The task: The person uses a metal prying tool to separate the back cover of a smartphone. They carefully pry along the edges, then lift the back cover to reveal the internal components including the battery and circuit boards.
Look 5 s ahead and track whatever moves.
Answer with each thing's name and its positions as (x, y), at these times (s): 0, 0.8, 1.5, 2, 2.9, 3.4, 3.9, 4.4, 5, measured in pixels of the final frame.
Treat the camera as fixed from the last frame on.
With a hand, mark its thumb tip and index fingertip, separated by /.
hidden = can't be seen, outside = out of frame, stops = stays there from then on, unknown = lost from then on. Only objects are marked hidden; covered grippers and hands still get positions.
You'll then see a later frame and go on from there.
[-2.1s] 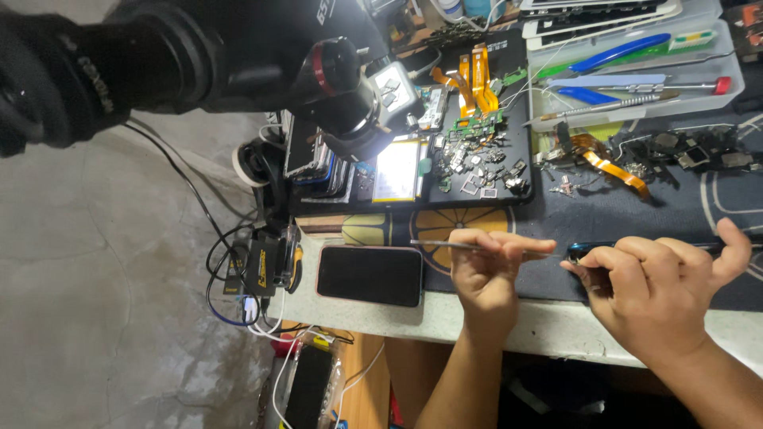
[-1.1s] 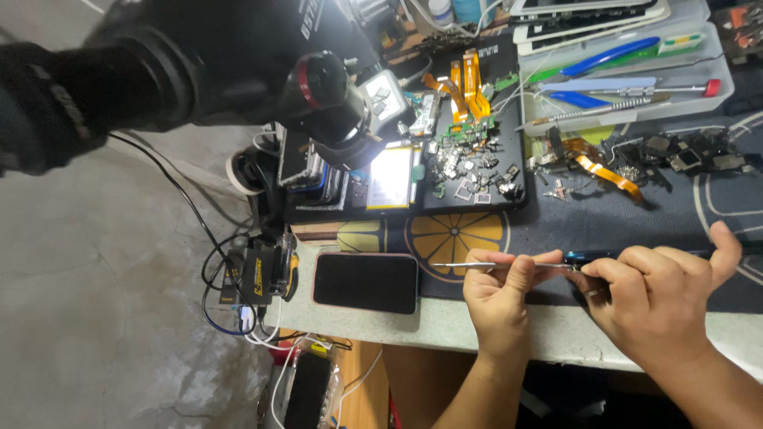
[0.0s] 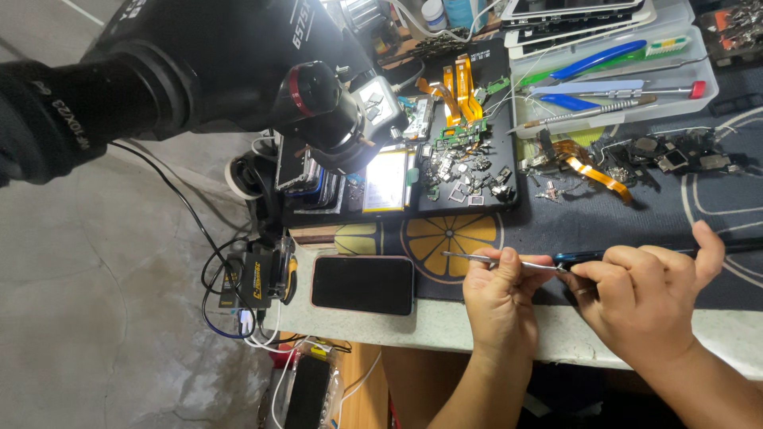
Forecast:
metal prying tool: (503, 262) (503, 266) (538, 273) (509, 256) (471, 302) (478, 302) (475, 248) (479, 253) (485, 259)
left hand: (506, 250)/(506, 254) (506, 262)/(502, 256) (553, 269)/(552, 244) (542, 250)/(539, 258) (516, 300)/(500, 307) (477, 290)/(500, 313) (481, 245)/(491, 240) (499, 252)/(484, 248) (514, 254)/(496, 250)
right hand: (569, 271)/(590, 273) (560, 261)/(586, 252) (569, 261)/(578, 254) (557, 262)/(581, 256) (556, 260)/(585, 253) (553, 262)/(583, 252) (560, 261)/(586, 251) (587, 285)/(588, 272) (590, 278)/(588, 267)

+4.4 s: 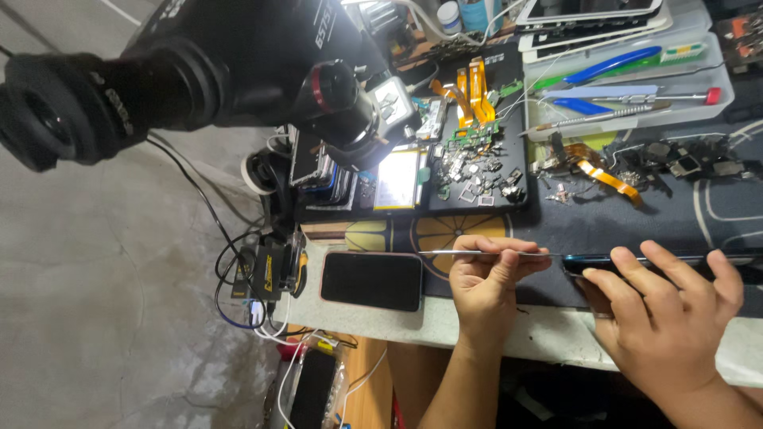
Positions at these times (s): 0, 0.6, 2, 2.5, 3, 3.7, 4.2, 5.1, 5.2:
metal prying tool: (489, 253) (495, 259) (503, 247) (500, 249) (486, 262) (497, 262) (500, 260) stops
left hand: (508, 253)/(494, 248) (523, 255)/(505, 250) (533, 242)/(512, 239) (530, 245)/(511, 244) (506, 253)/(490, 255) (531, 258)/(510, 255) (525, 255)/(508, 251) (515, 252)/(503, 247) (514, 252)/(503, 247)
right hand: (595, 287)/(597, 275) (598, 281)/(596, 270) (599, 272)/(598, 272) (606, 279)/(588, 263) (605, 275)/(603, 274) (600, 283)/(606, 281) (608, 285)/(609, 286) (610, 277)/(612, 286) (609, 277)/(613, 286)

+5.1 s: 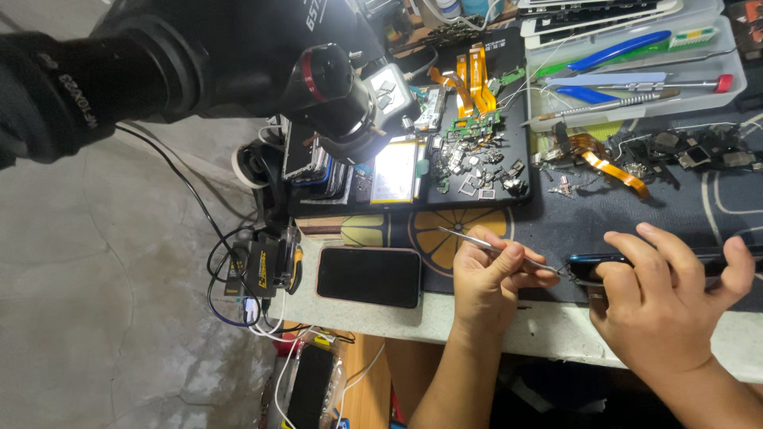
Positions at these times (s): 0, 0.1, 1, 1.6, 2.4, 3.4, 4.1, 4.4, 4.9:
metal prying tool: (503, 251) (503, 251) (492, 262) (499, 248) (495, 255) (503, 246) (501, 258) stops
left hand: (513, 245)/(501, 240) (513, 246)/(501, 240) (530, 258)/(508, 257) (527, 246)/(507, 242) (528, 249)/(507, 248) (539, 245)/(519, 241) (535, 255)/(515, 253) stops
right hand: (611, 270)/(613, 279) (610, 271)/(614, 279) (610, 272)/(615, 279) (612, 274)/(617, 282) (612, 271)/(608, 276) (603, 274)/(615, 281) (610, 281)/(619, 286) (619, 280)/(618, 287) (632, 287)/(626, 295)

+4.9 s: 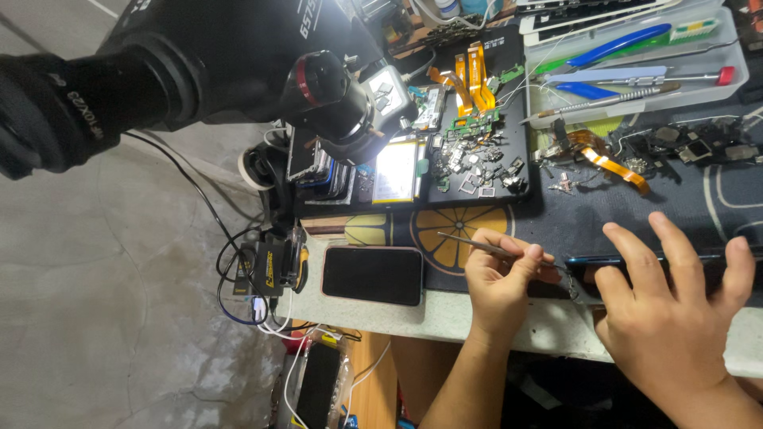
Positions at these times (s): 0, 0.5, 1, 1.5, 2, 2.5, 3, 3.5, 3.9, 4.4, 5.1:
metal prying tool: (498, 251) (504, 255) (512, 246) (479, 248) (502, 263) (509, 255) (516, 247) (496, 238) (491, 233) (483, 232) (477, 234)
blue smartphone body: (656, 266) (656, 267) (654, 269) (649, 261) (616, 212) (581, 208) (587, 211) (590, 215) (598, 217) (615, 211) (618, 213)
smartphone back cover: hidden hidden hidden hidden (610, 210) (558, 211) (554, 207) (545, 217) (529, 211) stops
left hand: (533, 247)/(513, 246) (540, 249)/(522, 251) (553, 244)/(532, 247) (510, 239)/(493, 236) (540, 254)/(536, 236) (612, 277)/(541, 212) (562, 247)/(543, 210) (530, 250)/(531, 211) (508, 239)/(520, 209) (498, 238)/(516, 209) (495, 240)/(513, 206)
right hand: (626, 281)/(621, 289) (627, 292)/(623, 294) (613, 302)/(615, 296) (639, 303)/(611, 274) (635, 231)/(610, 198) (589, 208)/(585, 174) (604, 203)/(604, 135) (618, 200)/(620, 132) (626, 197)/(624, 135) (651, 186)/(650, 128) (655, 184)/(652, 128)

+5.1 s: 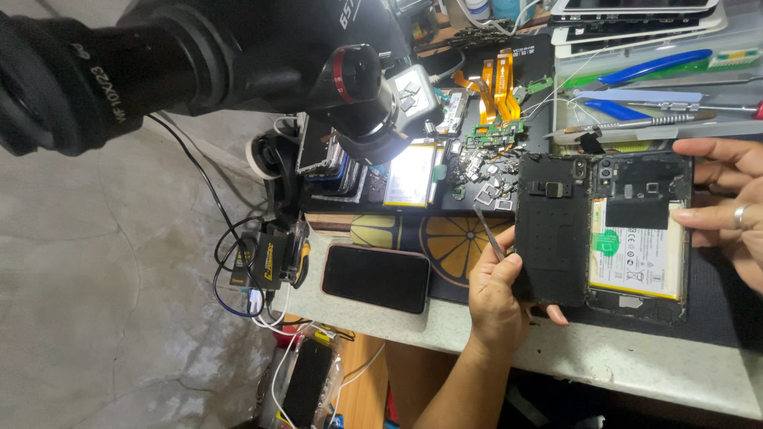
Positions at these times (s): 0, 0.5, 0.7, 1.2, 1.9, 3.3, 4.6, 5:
metal prying tool: (496, 247) (496, 246) (496, 246) (497, 246) (505, 249) (578, 252) (533, 210) (526, 205)
blue smartphone body: (639, 237) (649, 240) (650, 241) (653, 242) (655, 241) (681, 253) (672, 262) (657, 271)
smartphone back cover: (553, 230) (557, 233) (558, 235) (561, 235) (567, 235) (599, 256) (590, 269) (580, 278)
left hand: (515, 255)/(536, 222) (517, 255)/(536, 223) (518, 256)/(537, 223) (521, 257)/(536, 226) (529, 257)/(540, 223) (573, 268)/(570, 225) (576, 218)/(574, 182) (563, 224)/(572, 201)
right hand: (682, 212)/(684, 155) (693, 214)/(697, 153) (694, 214)/(696, 154) (697, 215)/(702, 155) (695, 211)/(700, 158) (711, 222)/(691, 165) (706, 220)/(681, 174) (701, 234)/(646, 196)

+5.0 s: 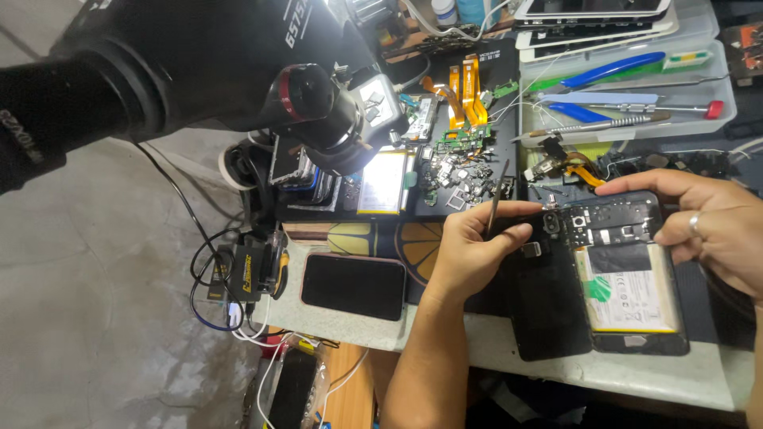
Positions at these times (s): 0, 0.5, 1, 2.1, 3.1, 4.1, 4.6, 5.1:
metal prying tool: (494, 212) (507, 215) (509, 208) (515, 205) (493, 212) (489, 202) (486, 199) (502, 203)
blue smartphone body: (625, 273) (627, 281) (632, 284) (627, 281) (627, 281) (627, 281) (627, 281) (624, 302)
smartphone back cover: (546, 284) (550, 287) (554, 285) (550, 287) (550, 262) (543, 260) (545, 254) (546, 292)
left hand: (529, 231)/(537, 208) (539, 232)/(550, 211) (541, 227)/(547, 201) (545, 225)/(539, 195) (515, 219)/(523, 193) (511, 216)/(520, 207) (508, 223)/(514, 213) (521, 220)/(519, 212)
right hand: (663, 237)/(613, 199) (611, 226)/(610, 198) (577, 213)/(584, 204) (665, 172)/(649, 183) (547, 378)/(533, 360) (496, 358)/(476, 345) (477, 322)/(462, 311) (545, 244)/(550, 216)

